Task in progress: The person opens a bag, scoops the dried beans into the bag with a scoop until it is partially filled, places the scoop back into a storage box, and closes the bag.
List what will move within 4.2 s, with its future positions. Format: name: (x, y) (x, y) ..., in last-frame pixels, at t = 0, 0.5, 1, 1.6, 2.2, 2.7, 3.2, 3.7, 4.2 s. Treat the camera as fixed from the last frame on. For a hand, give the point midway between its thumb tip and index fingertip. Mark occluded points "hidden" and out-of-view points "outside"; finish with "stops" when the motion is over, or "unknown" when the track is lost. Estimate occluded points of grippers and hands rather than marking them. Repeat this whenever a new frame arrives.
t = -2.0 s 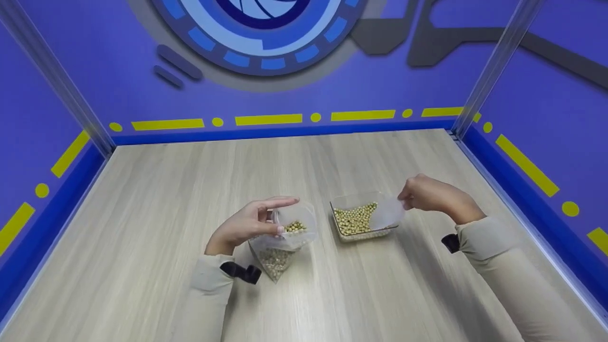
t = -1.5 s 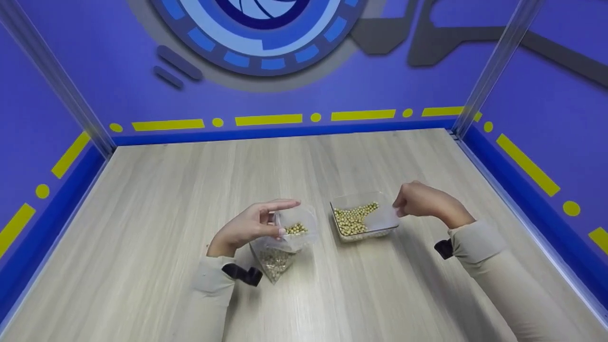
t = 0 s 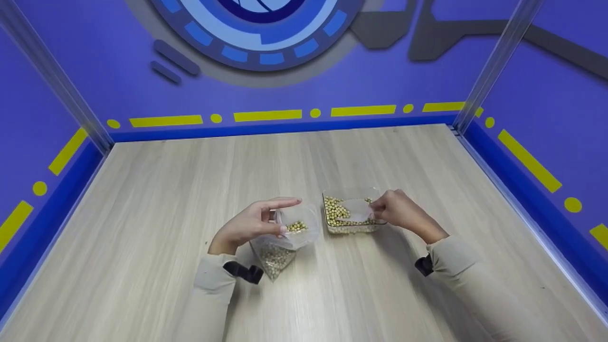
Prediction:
right hand: (374, 218) (378, 216) (373, 214) (375, 209) (377, 208) (379, 208) stops

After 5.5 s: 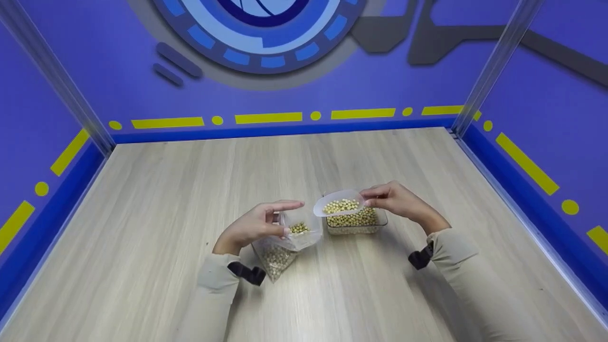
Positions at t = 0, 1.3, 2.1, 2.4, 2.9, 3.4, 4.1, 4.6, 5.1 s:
translucent plastic scoop: (340, 204) (331, 209) (330, 209) (330, 209) (331, 208) (353, 195) (383, 203) (382, 208) (377, 212)
right hand: (364, 203) (356, 202) (356, 202) (355, 203) (355, 202) (376, 190) (402, 199) (403, 205) (402, 205)

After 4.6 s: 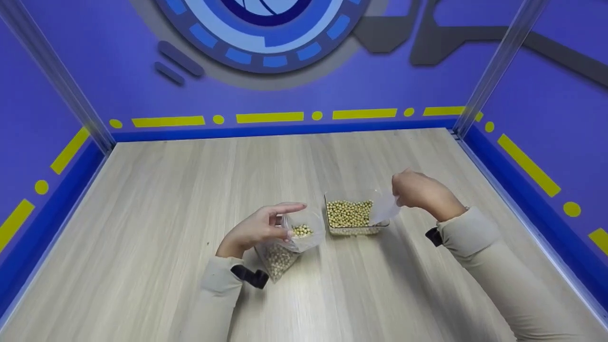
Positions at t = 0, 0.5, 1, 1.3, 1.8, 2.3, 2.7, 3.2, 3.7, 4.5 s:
translucent plastic scoop: (384, 209) (379, 213) (371, 211) (366, 208) (359, 207) (355, 207) (353, 209) (349, 209) stops
right hand: (405, 205) (404, 206) (391, 211) (385, 211) (380, 212) (375, 208) (379, 220) (377, 218) (372, 220) (370, 210)

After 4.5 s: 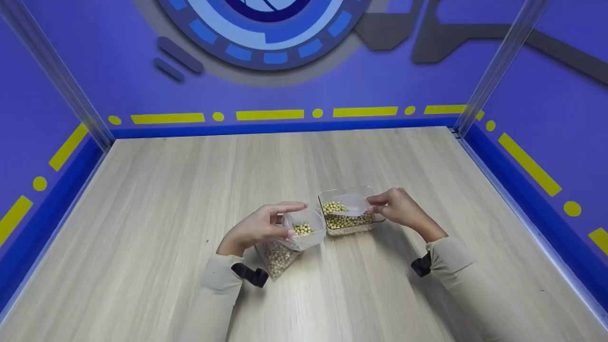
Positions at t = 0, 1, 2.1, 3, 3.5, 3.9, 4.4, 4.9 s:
translucent plastic scoop: (346, 205) (353, 205) (344, 198) (332, 206) (331, 206) (330, 205) (330, 205) (336, 201)
right hand: (370, 208) (378, 207) (371, 200) (357, 202) (356, 201) (355, 200) (355, 200) (361, 196)

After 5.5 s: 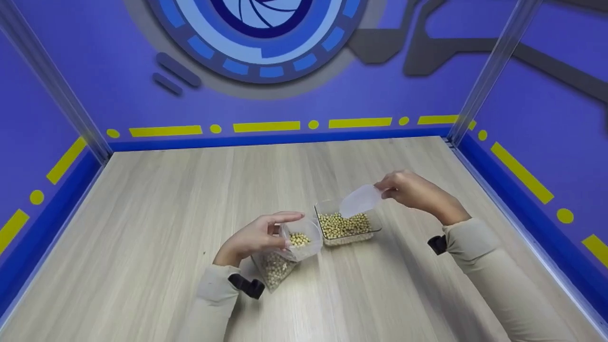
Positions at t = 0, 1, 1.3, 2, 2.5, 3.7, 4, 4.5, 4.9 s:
translucent plastic scoop: (360, 200) (372, 204) (374, 208) (372, 216) (363, 221) (350, 223) (347, 220) (344, 220) (341, 219)
right hand: (381, 196) (390, 200) (391, 199) (389, 209) (382, 217) (376, 229) (376, 225) (372, 227) (366, 233)

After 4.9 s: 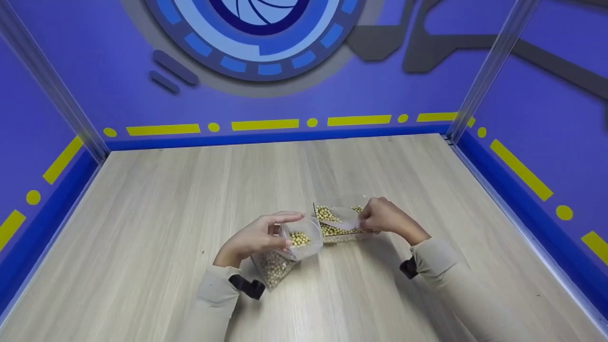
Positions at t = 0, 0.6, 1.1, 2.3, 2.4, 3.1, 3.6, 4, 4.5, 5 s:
translucent plastic scoop: (341, 218) (340, 216) (338, 215) (339, 213) (339, 213) (341, 213) (342, 213) (344, 212) (345, 210) (347, 206)
right hand: (366, 232) (369, 225) (365, 225) (364, 216) (364, 216) (366, 215) (367, 215) (369, 214) stops

